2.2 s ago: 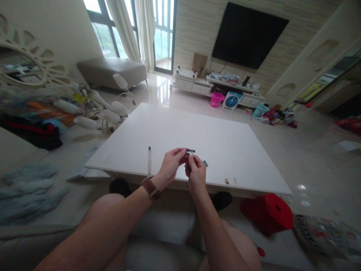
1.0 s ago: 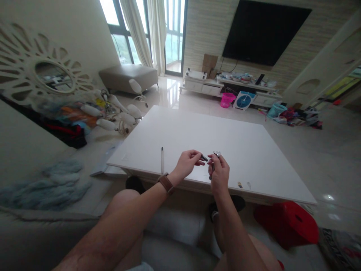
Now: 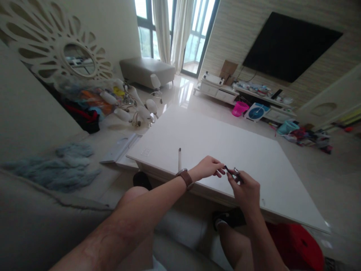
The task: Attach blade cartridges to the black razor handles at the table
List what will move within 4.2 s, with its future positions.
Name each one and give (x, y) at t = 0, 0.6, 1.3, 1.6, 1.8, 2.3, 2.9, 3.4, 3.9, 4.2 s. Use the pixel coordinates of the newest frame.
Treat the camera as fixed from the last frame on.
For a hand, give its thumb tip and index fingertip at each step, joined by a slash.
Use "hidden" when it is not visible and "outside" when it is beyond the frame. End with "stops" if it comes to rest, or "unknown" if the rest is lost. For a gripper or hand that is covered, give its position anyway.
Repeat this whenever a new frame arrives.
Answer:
black and silver razor handle: (237, 176) (242, 165) (218, 167) (221, 169) (224, 166) (222, 167) (220, 172) (228, 175) stops
white toothbrush with dark bristles: (179, 160) (179, 160) (179, 160) (191, 158) (202, 155) (199, 153) (202, 152) (214, 160) (225, 158) (216, 160)
green and black blade cartridge: (227, 169) (231, 162) (201, 167) (204, 169) (204, 164) (207, 161) (210, 162) (214, 167) (208, 159) (204, 155)
left hand: (225, 166)/(226, 172) (214, 167)/(217, 166) (183, 165)/(177, 161) (192, 164)/(191, 163) (204, 160)/(203, 164) (206, 161)/(205, 161) (209, 162)/(208, 161) (218, 178)/(217, 179) (207, 158)/(209, 156) (203, 156)/(205, 153)
right hand: (229, 174)/(228, 172) (233, 164)/(233, 164) (204, 168)/(203, 169) (206, 168)/(205, 171) (208, 164)/(207, 165) (214, 166)/(213, 165) (215, 172)/(216, 171) (216, 158)/(212, 161) (224, 157)/(219, 157) (216, 161)/(213, 161)

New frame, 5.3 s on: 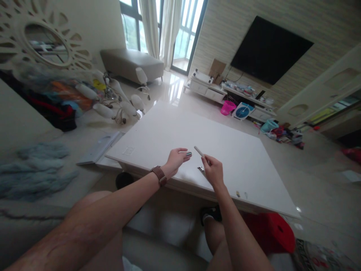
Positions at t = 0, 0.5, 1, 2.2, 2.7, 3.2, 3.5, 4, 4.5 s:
white toothbrush with dark bristles: (204, 157) (198, 159) (206, 157) (204, 161) (212, 159) (205, 160) (201, 160) (203, 160) (206, 159)
green and black blade cartridge: (188, 154) (188, 154) (189, 155) (194, 161) (197, 156) (193, 154) stops
left hand: (190, 154)/(189, 150) (189, 153)/(186, 149) (189, 154)/(186, 151) (197, 162)/(194, 158) (201, 160)/(199, 161) (195, 154)/(194, 155) (193, 156)/(193, 156) (192, 156)/(188, 152) (192, 157)/(188, 153)

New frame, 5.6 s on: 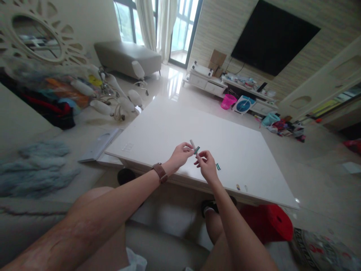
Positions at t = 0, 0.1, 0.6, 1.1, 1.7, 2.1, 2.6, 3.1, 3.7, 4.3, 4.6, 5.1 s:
white toothbrush with dark bristles: (197, 153) (192, 153) (187, 164) (172, 146) (169, 147) (162, 148) (157, 149) stops
green and black blade cartridge: (197, 150) (198, 151) (200, 153) (196, 157) (197, 154) (195, 155) (195, 155) (194, 155) (214, 154) (199, 151) stops
left hand: (196, 152)/(192, 149) (197, 153)/(193, 150) (193, 156)/(192, 152) (171, 150)/(171, 143) (165, 147)/(166, 148) (158, 149)/(158, 149) (148, 146)/(141, 138) (162, 140)/(155, 132) (203, 154)/(201, 148) (197, 145)/(200, 152) stops
right hand: (197, 155)/(199, 155) (192, 156)/(195, 157) (200, 152)/(198, 155) (194, 159)/(193, 158) (196, 157)/(194, 156) (195, 157)/(192, 157) (194, 158)/(191, 157) (195, 157)/(192, 158) (214, 154)/(215, 154) (200, 154)/(198, 154) stops

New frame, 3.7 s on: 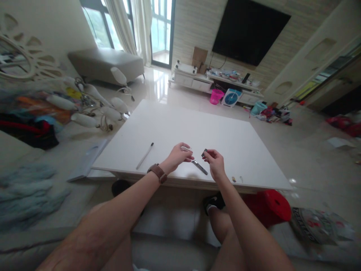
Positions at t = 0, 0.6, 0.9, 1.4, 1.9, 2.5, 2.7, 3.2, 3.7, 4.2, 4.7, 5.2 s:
green and black blade cartridge: (205, 152) (188, 152) (188, 151) (189, 152) (188, 154) (189, 152) (188, 153) (189, 156) (190, 157) (186, 149) (186, 150) (189, 153)
green and black blade cartridge: (212, 163) (212, 163) (212, 163) (212, 163) (212, 163) (212, 163) (212, 163) (212, 163) (211, 163) (207, 163) (190, 153) (191, 156)
left hand: (193, 154)/(191, 148) (186, 146)/(190, 152) (186, 146)/(191, 152) (187, 146)/(190, 151) (190, 149)/(191, 154) (188, 147)/(192, 156) (188, 148)/(192, 155) (190, 153)/(191, 154) (192, 153)/(192, 155) (186, 144)/(190, 148) (187, 146)/(190, 149) (191, 153)/(191, 151)
right hand: (205, 152)/(206, 152) (189, 154)/(187, 155) (190, 154)/(187, 155) (190, 155)/(187, 155) (188, 154)/(188, 154) (191, 154)/(189, 154) (190, 156)/(188, 156) (210, 152)/(208, 151) (213, 166)/(211, 164) (210, 163)/(208, 165) (191, 154)/(188, 156) (193, 154)/(190, 153)

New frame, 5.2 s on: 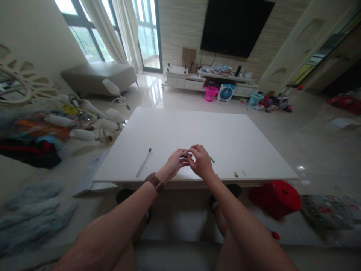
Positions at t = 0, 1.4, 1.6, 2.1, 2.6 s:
green and black blade cartridge: (185, 154) (179, 150) stops
green and black blade cartridge: (187, 157) (178, 153) stops
green and black blade cartridge: (213, 160) (204, 157) (192, 146) (179, 158) (178, 157)
left hand: (187, 154)/(187, 152) (178, 149)/(182, 149) (178, 150)/(182, 151) (178, 149)/(181, 150) (180, 152)/(180, 149)
right hand: (189, 154)/(186, 153) (205, 158)/(203, 157) (195, 149)/(191, 147) (182, 159)/(178, 159) (184, 159)/(181, 156)

